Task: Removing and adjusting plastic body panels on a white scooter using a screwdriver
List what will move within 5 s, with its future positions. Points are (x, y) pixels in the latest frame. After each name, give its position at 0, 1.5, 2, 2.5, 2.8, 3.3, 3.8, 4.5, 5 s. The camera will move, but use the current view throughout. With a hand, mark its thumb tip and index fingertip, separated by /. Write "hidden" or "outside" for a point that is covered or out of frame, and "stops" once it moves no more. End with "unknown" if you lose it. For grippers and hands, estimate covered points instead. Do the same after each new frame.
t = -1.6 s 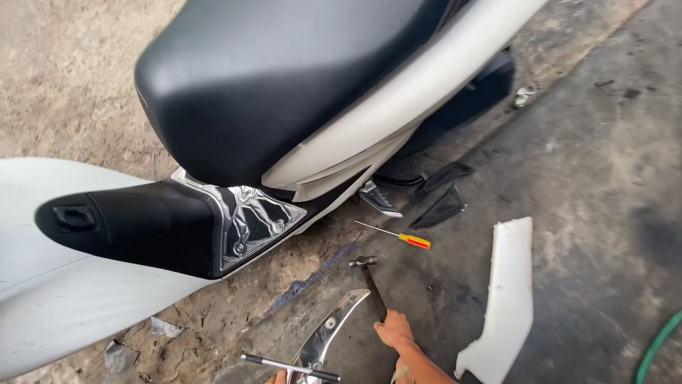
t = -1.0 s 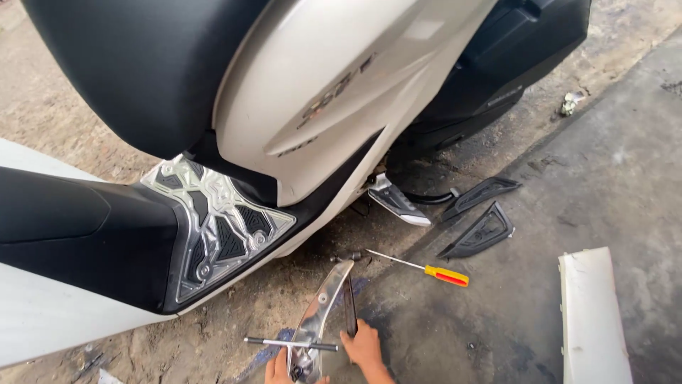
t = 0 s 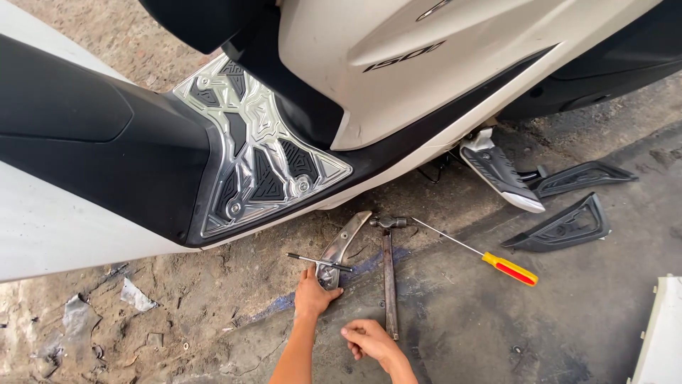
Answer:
chrome plate with T-handle wrench: (334, 259) (349, 243) stops
black triangular plastic panel: (581, 177) (581, 177) (581, 177) (581, 177) (581, 177) (581, 177) (613, 171) outside (608, 202)
right hand: (345, 331)/(346, 339) (385, 279)/(385, 272) (363, 316)/(366, 316) outside (543, 380)/outside (598, 201)/(589, 216) (644, 177)/(636, 180) (591, 189)/(594, 177) (580, 233)/(577, 213)

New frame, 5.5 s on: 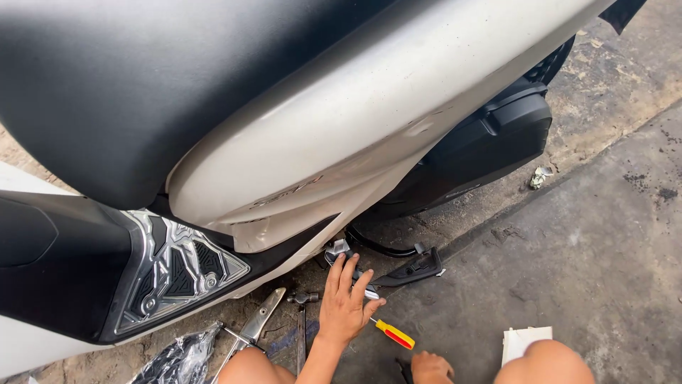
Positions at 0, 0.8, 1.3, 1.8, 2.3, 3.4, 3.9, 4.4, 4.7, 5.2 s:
black triangular plastic panel: (413, 270) (413, 270) (413, 270) (413, 270) (413, 270) (413, 270) (413, 270) (413, 270) (413, 270) (433, 278)
black triangular plastic panel: (405, 370) (415, 304) (406, 283) (412, 297) (399, 286) (420, 265) (449, 306) hidden (487, 378) (430, 373)
left hand: (387, 298)/(371, 268) (369, 328)/(354, 304) (359, 309)/(359, 298) (375, 320)/(364, 305) (356, 287)/(344, 276) (326, 263)/(318, 259) (332, 272)/(323, 263) (380, 346)/(379, 329) (367, 286)/(364, 287) (374, 281)/(373, 282)
right hand: (420, 370)/(420, 362) (430, 270)/(428, 260) (434, 241)/(408, 234) (466, 240)/(410, 240) (388, 262)/(387, 246) (376, 230)/(378, 217) (386, 244)/(379, 236) (429, 314)/(423, 302) (426, 325)/(424, 312) (454, 300)/(440, 271)

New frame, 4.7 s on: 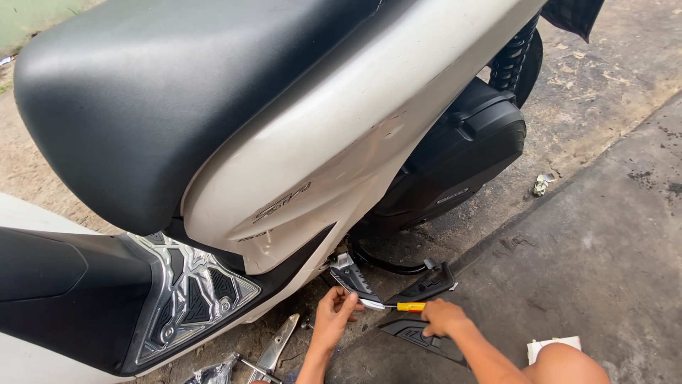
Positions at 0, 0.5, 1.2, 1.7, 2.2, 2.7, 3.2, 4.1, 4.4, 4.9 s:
black triangular plastic panel: (428, 285) (414, 283) (400, 314) hidden (309, 324) (386, 292) (382, 295) (336, 298) (337, 304) (328, 306)
black triangular plastic panel: (418, 335) (348, 322) (348, 322) (348, 322) (348, 322) (348, 322) (348, 322) (348, 322) (348, 322) hidden
left hand: (356, 295)/(355, 298) (363, 290)/(363, 292) (366, 286)/(366, 289) (391, 328)/(390, 316) (360, 318)/(359, 305) (374, 332)/(375, 337) (376, 343)/(382, 345) (394, 294)/(396, 279) (394, 296)/(397, 283) (392, 297)/(396, 288)
right hand: (428, 334)/(425, 322) (455, 307)/(437, 280) (464, 308)/(458, 308) (411, 313)/(407, 298) (440, 259)/(439, 234) (450, 262)/(435, 239) (437, 260)/(418, 258) (414, 290)/(414, 279) (412, 293)/(411, 288) (405, 293)/(402, 290)

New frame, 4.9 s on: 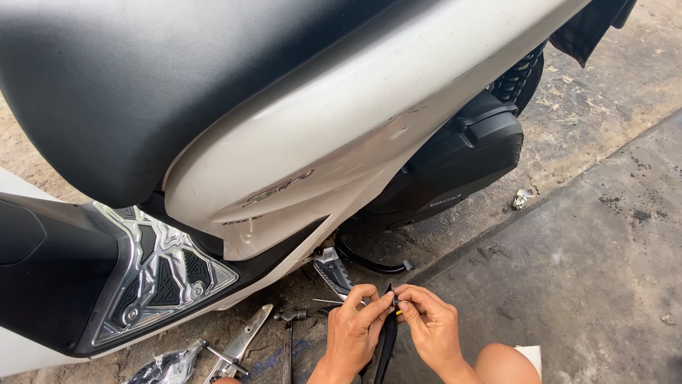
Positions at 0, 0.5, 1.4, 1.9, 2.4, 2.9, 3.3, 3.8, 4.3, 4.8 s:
black triangular plastic panel: (386, 341) (385, 338) (386, 335) (386, 338) (387, 352) (390, 353) (393, 355) (399, 352) (399, 345) (411, 329)
left hand: (387, 308)/(393, 298) (384, 310)/(387, 299) (383, 306)/(385, 298) (381, 306)/(381, 299) (373, 312)/(372, 307) (371, 310)/(371, 302) (377, 313)/(373, 301) (380, 319)/(381, 301) (383, 316)/(382, 306) (338, 295)/(347, 282)
right hand: (399, 304)/(396, 300) (397, 308)/(394, 300) (397, 305)/(391, 295) (385, 322)/(388, 283) (383, 321)/(375, 296) (387, 316)/(382, 294) (389, 310)/(379, 296) (391, 311)/(382, 292) (406, 318)/(388, 288) (423, 305)/(417, 279)

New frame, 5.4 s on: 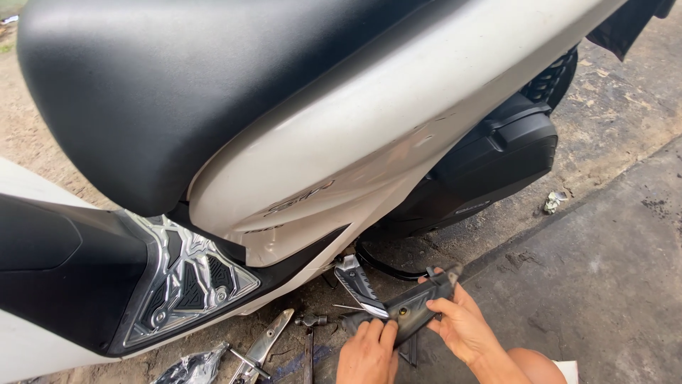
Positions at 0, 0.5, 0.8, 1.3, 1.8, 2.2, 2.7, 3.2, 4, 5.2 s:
black triangular plastic panel: (405, 310) (379, 247) (372, 241) (374, 260) (370, 237) (369, 235) (372, 225) (377, 231) stops
left hand: (390, 356)/(392, 323) (356, 290)/(356, 274) (348, 280)/(345, 263) (350, 288)/(338, 260) (343, 277)/(337, 267) (335, 270)/(327, 260) (331, 265)/(324, 271) (334, 266)/(311, 262) (339, 268)/(315, 267) (337, 263)/(315, 267)
right hand: (433, 303)/(433, 272) (387, 291)/(401, 245) (370, 265)/(375, 243) (373, 270)/(370, 256) (375, 258)/(376, 236) (361, 255)/(370, 238) (361, 251)/(372, 234) (373, 240)/(385, 227) (402, 222)/(401, 191) (380, 235)/(376, 226)

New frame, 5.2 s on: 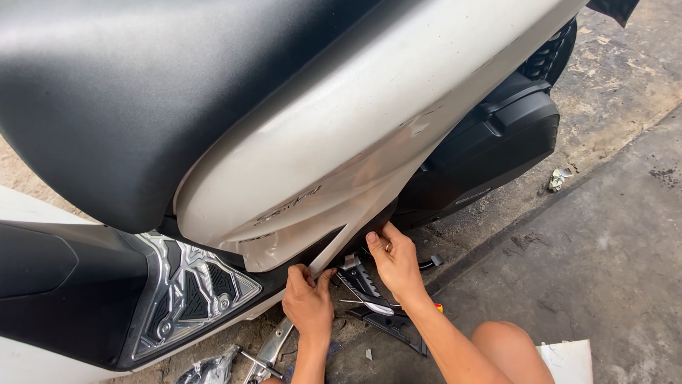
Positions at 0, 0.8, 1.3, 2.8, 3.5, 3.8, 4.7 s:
black triangular plastic panel: (368, 233) (372, 228) (371, 228) (378, 225) (382, 227) (382, 225) (379, 218)
right hand: (368, 237)/(364, 227) (361, 247)/(355, 253) (362, 256)/(357, 249) (360, 260)/(357, 254) (374, 252)/(361, 245) (376, 252)/(365, 246) (363, 238)/(360, 244)

